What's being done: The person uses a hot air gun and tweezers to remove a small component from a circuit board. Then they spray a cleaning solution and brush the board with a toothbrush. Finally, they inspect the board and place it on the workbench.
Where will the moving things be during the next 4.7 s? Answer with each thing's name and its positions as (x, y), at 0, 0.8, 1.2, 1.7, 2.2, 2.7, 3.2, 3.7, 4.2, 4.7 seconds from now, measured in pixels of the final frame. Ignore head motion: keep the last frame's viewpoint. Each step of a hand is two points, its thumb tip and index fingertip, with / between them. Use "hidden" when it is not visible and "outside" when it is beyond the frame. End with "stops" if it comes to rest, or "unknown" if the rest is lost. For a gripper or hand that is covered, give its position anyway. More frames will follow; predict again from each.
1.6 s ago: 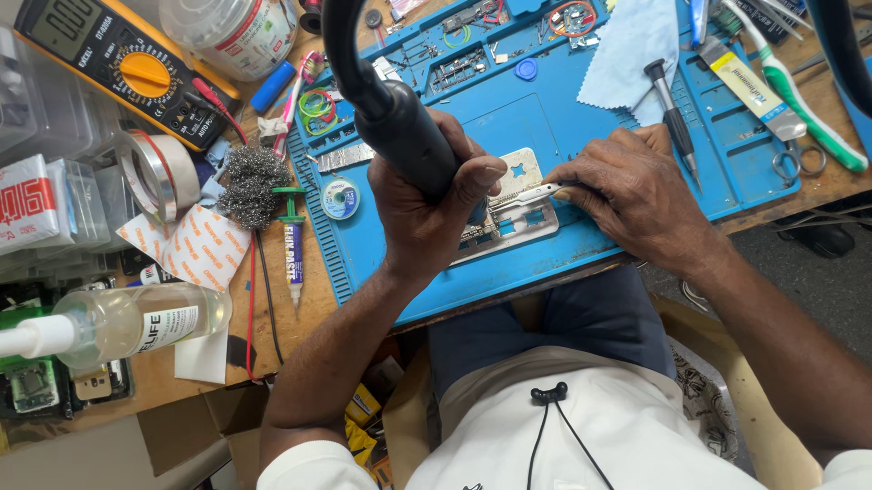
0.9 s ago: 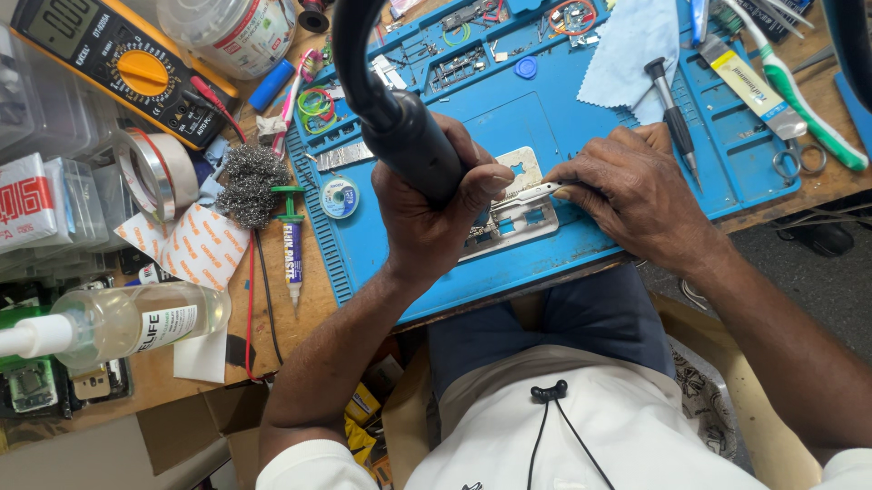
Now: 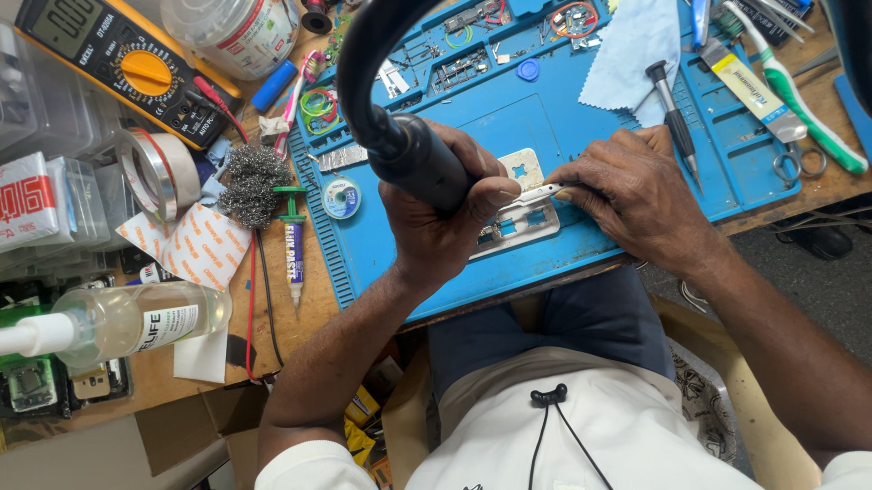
black hot air gun: (426, 166) (416, 165) (410, 162) stops
left hand: (512, 190)/(476, 167) (499, 181)/(464, 160) (495, 173)/(461, 155) (492, 170)/(457, 155) (492, 170)/(457, 151) (492, 170)/(457, 151) (497, 172)/(458, 153) (497, 170)/(459, 152) (501, 168)/(464, 158) (495, 169)/(460, 151)

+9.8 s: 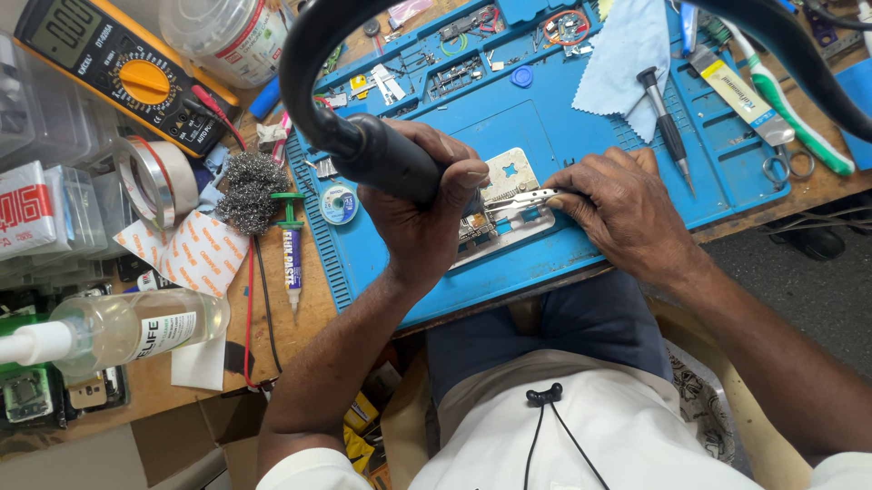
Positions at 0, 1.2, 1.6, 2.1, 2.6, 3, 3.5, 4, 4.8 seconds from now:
black hot air gun: (396, 163) (391, 153) (388, 147) (387, 138) (389, 135) (394, 135) (402, 136) (406, 146) (408, 152)
left hand: (477, 168)/(443, 153) (471, 156)/(445, 145) (471, 154)/(448, 146) (469, 146)/(447, 141) (470, 146)/(449, 143) (475, 150)/(453, 142) (482, 158)/(462, 154) (484, 166)/(463, 147) (489, 171)/(465, 159)

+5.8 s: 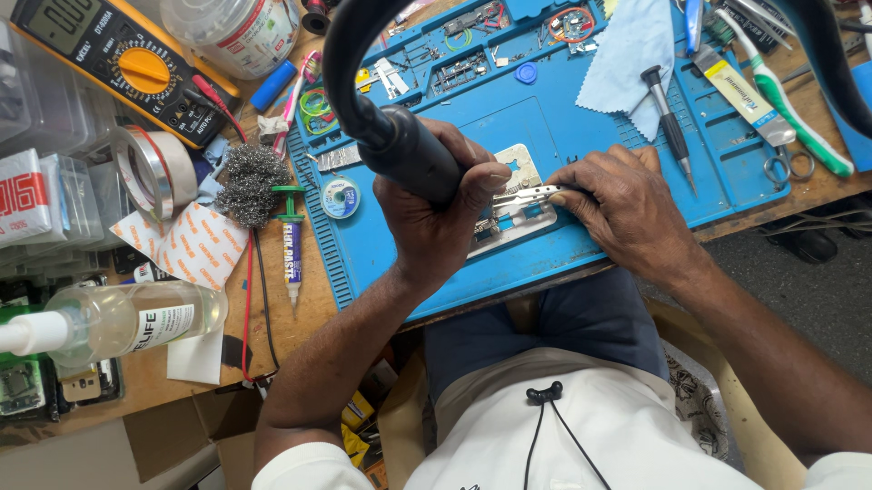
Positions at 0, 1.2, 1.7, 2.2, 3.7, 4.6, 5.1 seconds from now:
black hot air gun: (418, 159) (398, 156) (402, 154) (410, 156) (398, 157) stops
left hand: (503, 170)/(472, 157) (482, 162)/(451, 145) (486, 164)/(454, 145) (492, 167)/(461, 153) (482, 164)/(448, 144) stops

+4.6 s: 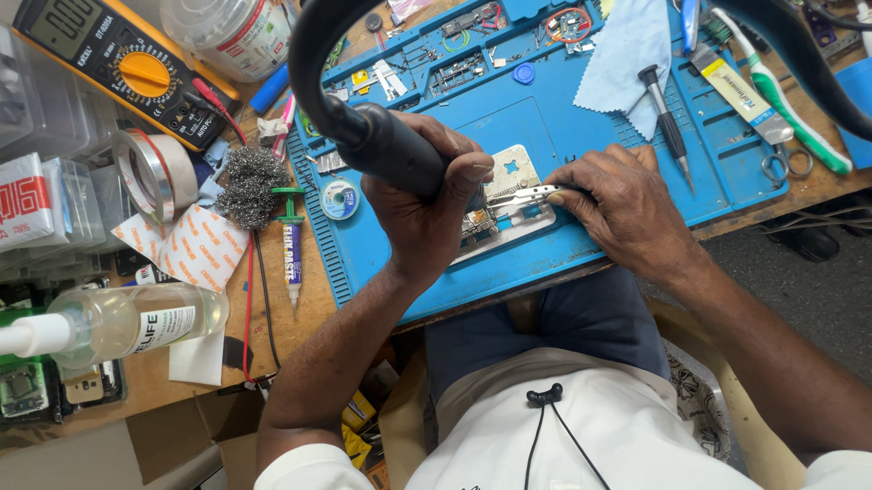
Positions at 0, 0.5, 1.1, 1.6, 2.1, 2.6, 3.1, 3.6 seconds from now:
black hot air gun: (401, 154) (396, 154) (391, 145) (388, 138) (386, 131) (390, 126) (395, 120) (401, 127)
left hand: (481, 159)/(450, 143) (479, 157)/(448, 141) (474, 149)/(448, 145) (472, 143)/(449, 135) (468, 137)/(447, 137) (473, 134)/(445, 135) (473, 136)/(450, 123) (482, 146)/(461, 139)

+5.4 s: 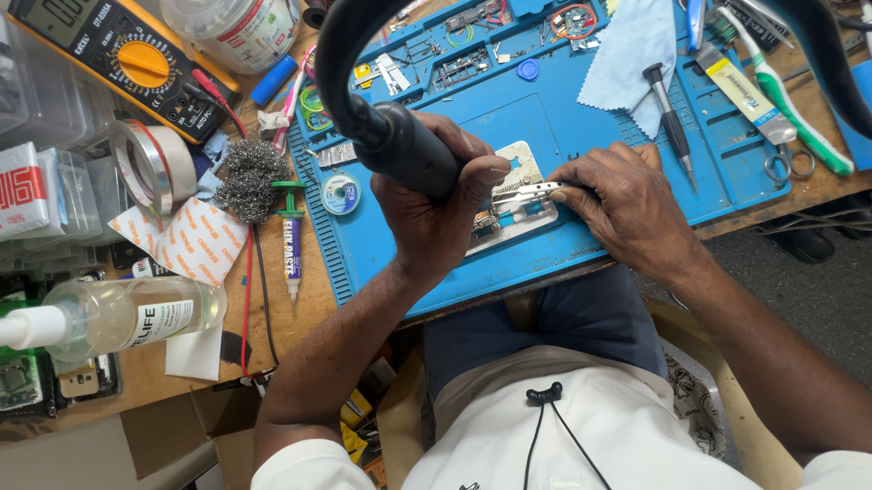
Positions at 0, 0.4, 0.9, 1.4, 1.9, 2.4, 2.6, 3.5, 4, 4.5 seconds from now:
black hot air gun: (414, 154) (421, 160) (424, 159) (458, 133) (491, 129) (494, 120) (494, 117) (489, 118) (470, 109) (475, 85)
left hand: (502, 163)/(466, 152) (507, 171)/(472, 158) (509, 173)/(471, 158) (545, 173)/(509, 157) (565, 178)/(526, 149) (565, 169)/(529, 138) (565, 168)/(529, 137) (565, 167)/(528, 137) (553, 154)/(512, 133) (551, 131)/(512, 111)

